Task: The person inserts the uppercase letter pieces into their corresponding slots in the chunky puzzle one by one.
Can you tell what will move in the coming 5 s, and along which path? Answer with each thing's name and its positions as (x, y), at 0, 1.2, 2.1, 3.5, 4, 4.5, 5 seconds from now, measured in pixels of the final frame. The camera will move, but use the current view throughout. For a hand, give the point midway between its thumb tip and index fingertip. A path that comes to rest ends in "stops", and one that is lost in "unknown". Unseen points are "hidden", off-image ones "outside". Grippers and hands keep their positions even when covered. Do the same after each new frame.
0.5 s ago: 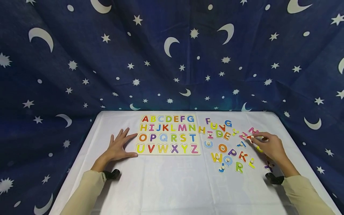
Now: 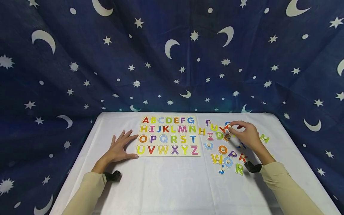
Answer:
red letter A piece: (226, 127) (159, 117) (144, 121) stops
right hand: (231, 127) (160, 116) (146, 119) (145, 120) (151, 115) (176, 112) (222, 115)

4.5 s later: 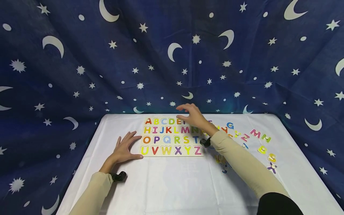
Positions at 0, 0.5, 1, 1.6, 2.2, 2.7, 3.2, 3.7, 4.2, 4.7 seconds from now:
yellow letter B piece: (262, 150) (262, 150) (262, 150) (262, 148) (262, 149) (261, 148) (246, 131) (215, 119) (184, 116) (165, 117)
right hand: (178, 113) (224, 115) (255, 132) (264, 148) (265, 149) (266, 147) (249, 129) (218, 118) (186, 115) (167, 116)

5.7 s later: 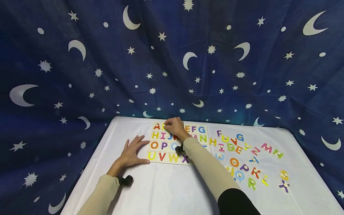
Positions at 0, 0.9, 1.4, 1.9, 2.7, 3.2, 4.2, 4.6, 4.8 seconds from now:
light blue letter C piece: (220, 156) (220, 156) (220, 156) (220, 156) (220, 156) (220, 156) (218, 151) (211, 141) (201, 135)
right hand: (164, 126) (165, 126) (174, 122) (192, 121) (217, 143) (221, 154) (222, 153) (212, 141) (203, 135)

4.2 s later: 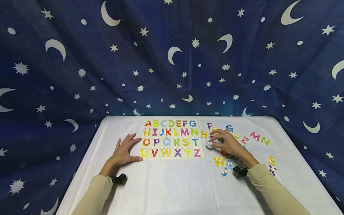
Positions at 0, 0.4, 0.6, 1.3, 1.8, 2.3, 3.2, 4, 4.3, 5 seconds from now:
light blue letter C piece: (209, 144) (200, 134) (191, 130) (167, 124) (163, 124) stops
right hand: (211, 145) (202, 135) (193, 129) (168, 123) (163, 124) (164, 124) (164, 124) (164, 124) (166, 121) (207, 124)

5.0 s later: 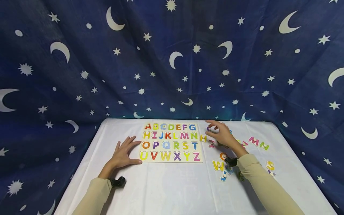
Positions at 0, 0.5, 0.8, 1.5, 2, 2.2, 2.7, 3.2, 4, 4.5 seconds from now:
green letter D piece: (220, 143) (220, 143) (220, 142) (220, 142) (220, 142) (220, 140) (213, 131) (195, 125) (172, 125) (171, 127)
right hand: (207, 128) (222, 139) (223, 142) (223, 143) (223, 142) (223, 140) (216, 131) (198, 125) (174, 125) (172, 127)

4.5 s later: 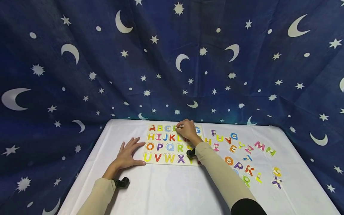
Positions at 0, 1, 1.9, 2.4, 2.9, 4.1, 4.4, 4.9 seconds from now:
orange letter E piece: (233, 149) (233, 149) (233, 149) (233, 149) (233, 149) (234, 147) (230, 142) (221, 132)
right hand: (177, 129) (176, 127) (207, 130) (226, 136) (233, 144) (236, 148) (233, 142) (223, 133)

